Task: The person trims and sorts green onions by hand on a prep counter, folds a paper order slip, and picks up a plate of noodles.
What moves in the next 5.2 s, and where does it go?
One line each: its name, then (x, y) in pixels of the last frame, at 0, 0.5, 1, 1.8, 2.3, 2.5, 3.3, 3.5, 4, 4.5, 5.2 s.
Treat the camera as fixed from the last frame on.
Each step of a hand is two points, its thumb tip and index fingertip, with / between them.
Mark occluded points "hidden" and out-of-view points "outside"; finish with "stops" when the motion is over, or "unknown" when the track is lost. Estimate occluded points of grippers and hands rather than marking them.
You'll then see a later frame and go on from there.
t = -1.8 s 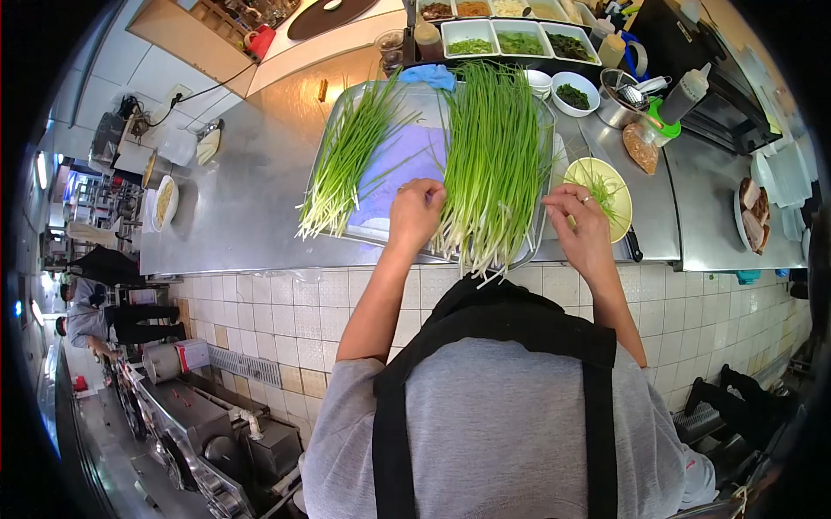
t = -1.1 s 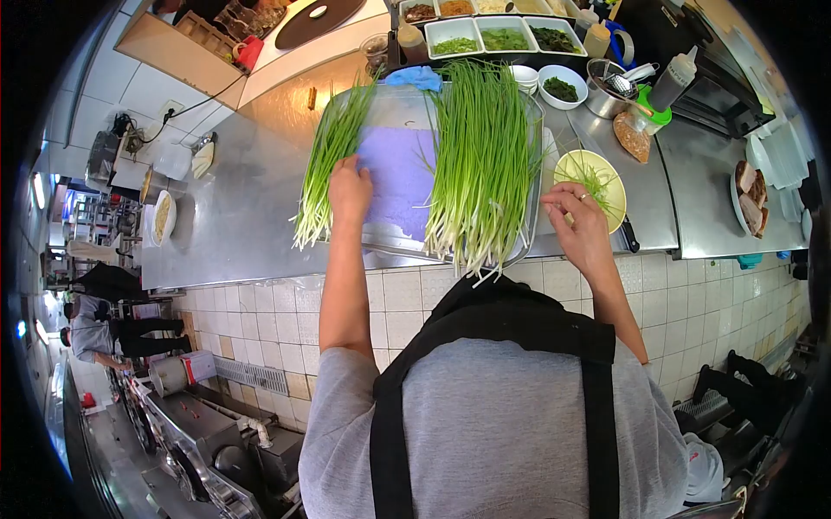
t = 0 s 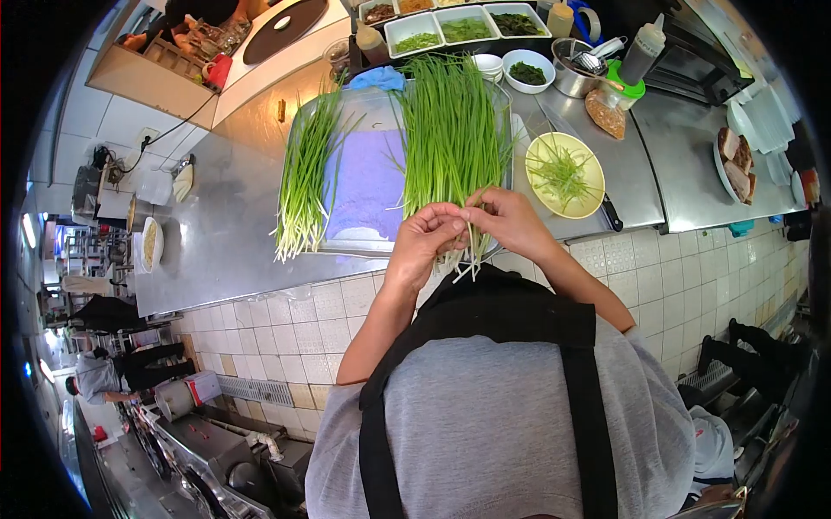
thin green onion: (452, 188) (460, 171) (495, 180) (515, 181) (516, 167) (524, 169) (536, 182) (532, 185) (331, 178) hidden hidden
left hand: (456, 219)/(459, 211) (469, 180)/(479, 178) (496, 189)/(507, 187) (504, 196)/(515, 192) (503, 201)/(509, 205) (508, 211)/(513, 216) (489, 234)/(491, 235) (482, 234)/(485, 236) (329, 205)/(328, 201) (431, 192)/(421, 186) (428, 187)/(438, 183)
right hand: (466, 213)/(471, 213) (517, 198)/(508, 211) (531, 196)/(530, 212) (512, 222)/(524, 227) (543, 196)/(547, 191) (548, 197)/(548, 183) (610, 156)/(601, 142) (603, 155)/(596, 146) (584, 165)/(586, 158) (581, 180)/(577, 165) (496, 202)/(493, 195)

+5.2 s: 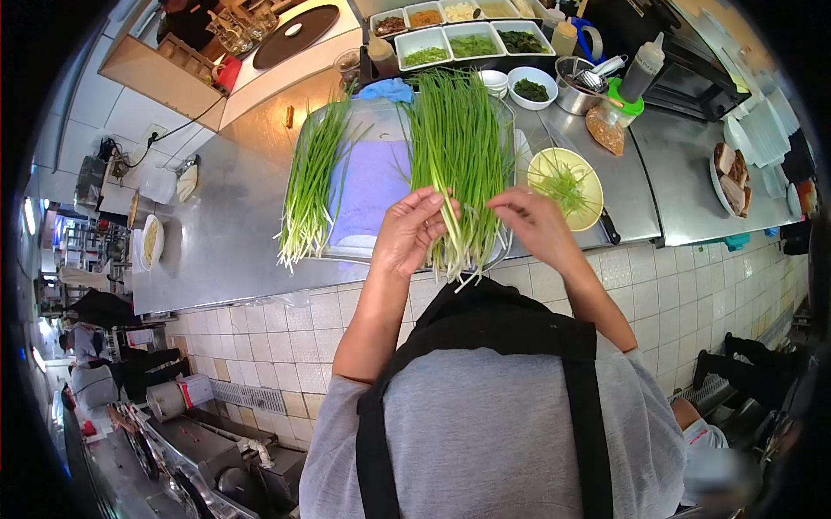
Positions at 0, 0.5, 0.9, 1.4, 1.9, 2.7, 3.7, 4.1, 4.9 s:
small bunch of green onions: (438, 178) (466, 169) (480, 171) (486, 170) (478, 178) (472, 186) (464, 174) (459, 160) (512, 175)
left hand: (436, 195)/(445, 192) (476, 201)/(478, 192) (489, 206)/(487, 196) (499, 211)/(496, 197) (494, 204)/(494, 194) (487, 202)/(486, 194) (486, 206)/(485, 197) (494, 207)/(494, 195) (484, 229)/(496, 229)
right hand: (500, 212)/(497, 205) (499, 228)/(496, 232) (510, 228)/(511, 230) (514, 238)/(518, 231) (517, 249)/(522, 235) (522, 257)/(524, 234) (522, 244)/(524, 234) (518, 237)/(521, 235) (532, 180)/(523, 178)

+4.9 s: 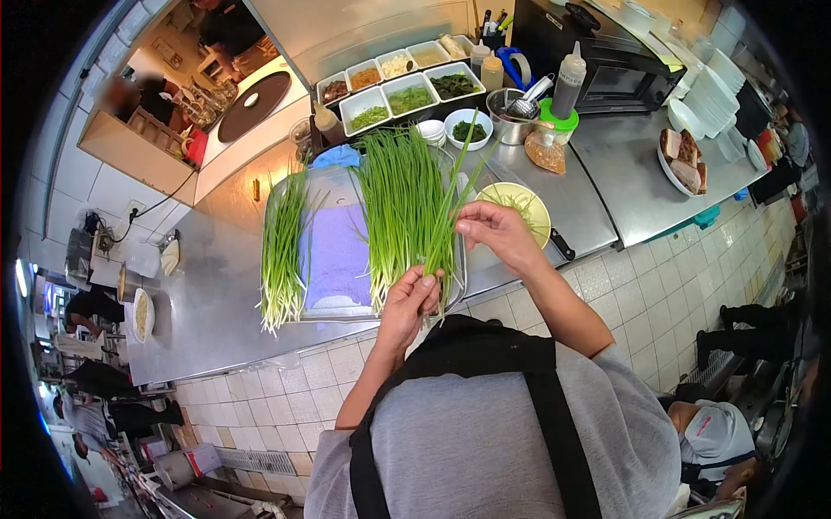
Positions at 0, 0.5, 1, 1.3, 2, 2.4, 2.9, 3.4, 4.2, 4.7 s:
small bunch of green onions: (445, 223) (441, 225) (271, 261) hidden hidden hidden hidden hidden hidden hidden
slender green onion: hidden hidden hidden hidden (403, 250) (404, 243) (398, 228) (395, 245) (430, 233) (421, 220)
left hand: (430, 276)/(442, 274) (415, 271)/(430, 270) (267, 273)/(261, 271) (349, 263)/(342, 259) (410, 274)/(416, 271) (415, 253)/(421, 247) (414, 241)/(418, 238) (400, 247)/(404, 243) (429, 232)/(436, 229) (426, 229)/(427, 221)
right hand: (462, 224)/(456, 224) (458, 226)/(450, 223) (482, 238)/(477, 235) (483, 244)/(481, 242) (425, 263)/(423, 261) (434, 264)/(437, 265) (459, 249)/(458, 253) (474, 235)/(471, 236) (490, 259)/(491, 265) (483, 263)/(483, 268)

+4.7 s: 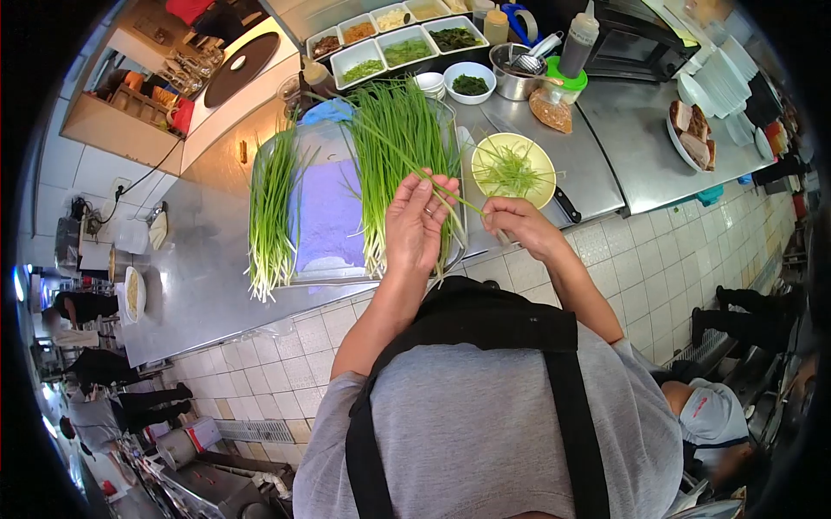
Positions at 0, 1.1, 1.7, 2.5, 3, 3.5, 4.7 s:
slender green onion: (419, 173) (455, 192) (459, 198) (454, 215) (406, 223) hidden hidden
left hand: (425, 182)/(427, 174) (435, 230)/(442, 224) (422, 245)/(427, 238) (394, 266)/(398, 259) (353, 265)/(359, 257) (290, 230)/(279, 223) (404, 203)/(405, 198)
right hand: (487, 220)/(486, 226) (485, 181)/(480, 166) (533, 154)/(524, 146) (523, 142)/(516, 137) (523, 135)/(521, 131) (496, 173)/(492, 165) (428, 215)/(426, 214)

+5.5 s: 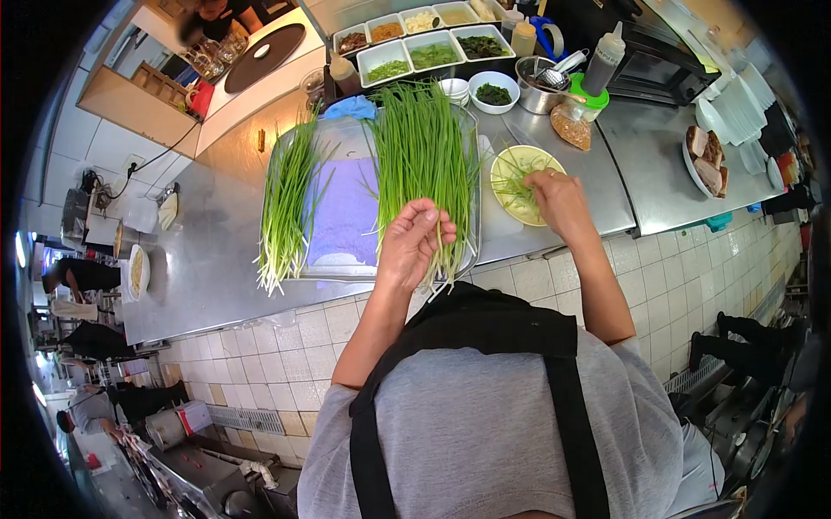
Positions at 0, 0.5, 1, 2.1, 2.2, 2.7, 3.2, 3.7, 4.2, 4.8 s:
thin green onion stalk: (436, 208) (475, 206) (479, 204) (475, 220) (478, 216) (452, 229) (274, 220) hidden hidden hidden
left hand: (430, 211)/(433, 208) (453, 228)/(455, 226) (441, 234)/(445, 234) (427, 252)/(428, 251) (424, 251)/(424, 252) (413, 261)/(415, 256) (268, 225)/(265, 222) (377, 212)/(371, 211) (392, 204)/(394, 199) (394, 211)/(392, 204)
right hand: (534, 185)/(533, 176) (506, 179)/(506, 163) (549, 151)/(550, 145) (535, 153)/(529, 145) (556, 152)/(550, 142) (541, 179)/(534, 176) (542, 182)/(546, 183) (551, 190)/(543, 164) (523, 185)/(519, 170) (459, 206)/(463, 201)

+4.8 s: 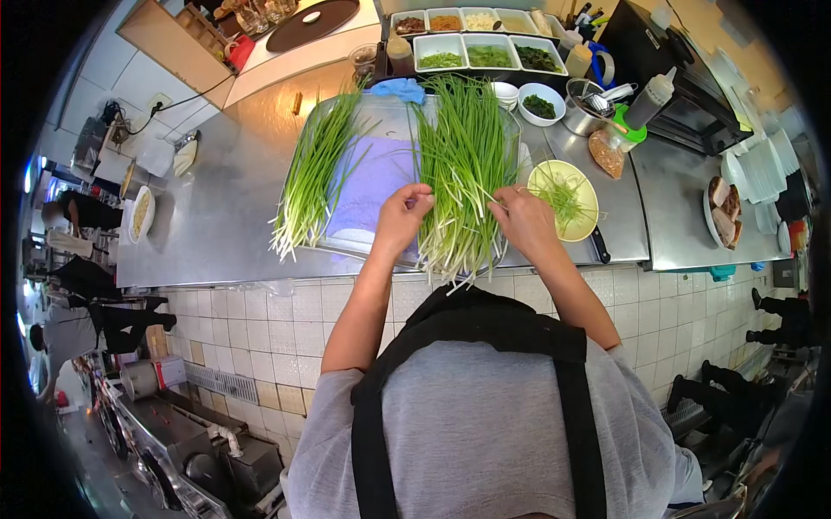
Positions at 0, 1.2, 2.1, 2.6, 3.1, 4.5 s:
thin green onion: (493, 195) (550, 191) (559, 205) (503, 182) hidden hidden
left hand: (430, 198)/(428, 190) (555, 197)/(558, 194) (547, 220)/(550, 219) (498, 201)/(500, 198) (306, 169)/(296, 155) (530, 207)/(541, 203)
right hand: (497, 206)/(501, 201) (553, 255)/(553, 254) (603, 237)/(598, 235) (617, 208)/(616, 202) (519, 216)/(525, 218) (540, 239)/(539, 239)

